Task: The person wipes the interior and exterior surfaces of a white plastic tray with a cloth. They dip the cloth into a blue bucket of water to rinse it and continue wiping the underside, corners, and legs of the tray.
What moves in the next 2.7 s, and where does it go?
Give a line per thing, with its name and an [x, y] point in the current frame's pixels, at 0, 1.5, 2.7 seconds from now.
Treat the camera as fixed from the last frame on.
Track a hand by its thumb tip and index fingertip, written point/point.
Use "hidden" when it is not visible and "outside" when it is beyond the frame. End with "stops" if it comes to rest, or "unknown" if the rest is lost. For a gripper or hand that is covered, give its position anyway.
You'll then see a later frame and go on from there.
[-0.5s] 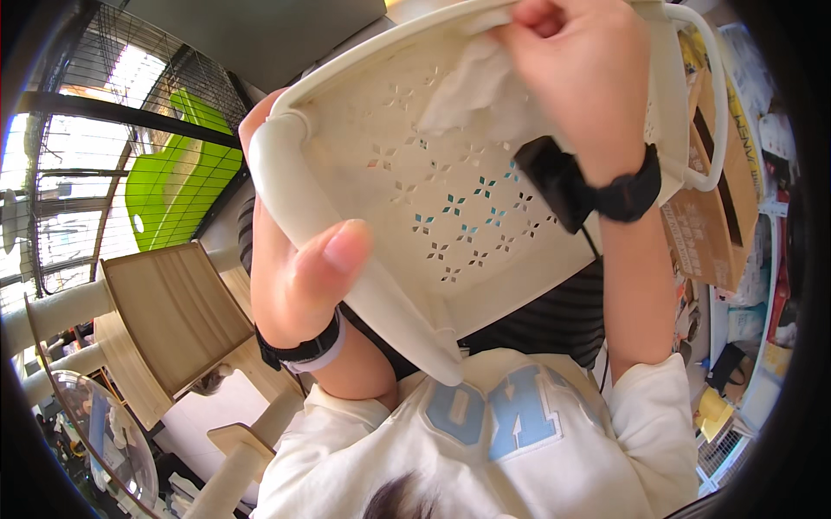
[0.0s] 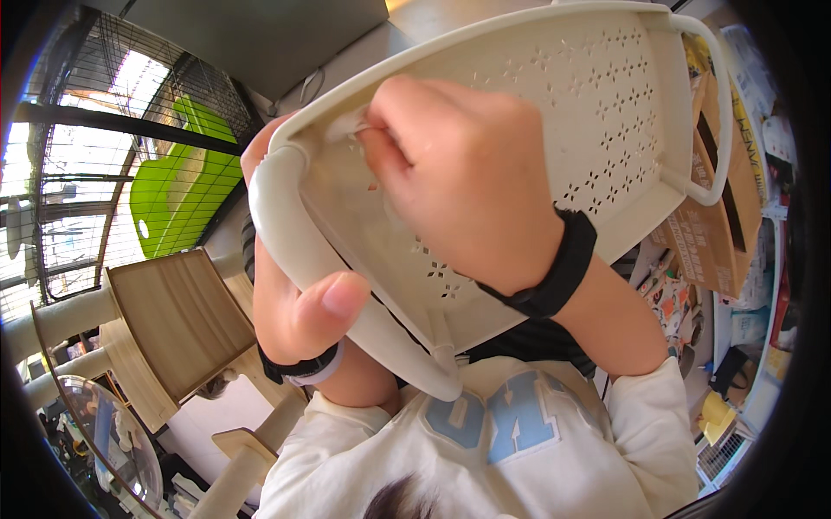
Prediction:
white perforated plastic tray: [500, 175] [502, 158] [510, 161]
white cloth: [351, 126] [315, 143] hidden
right hand: [382, 135]/[400, 131] [345, 169]/[334, 147] [344, 187]/[348, 178]

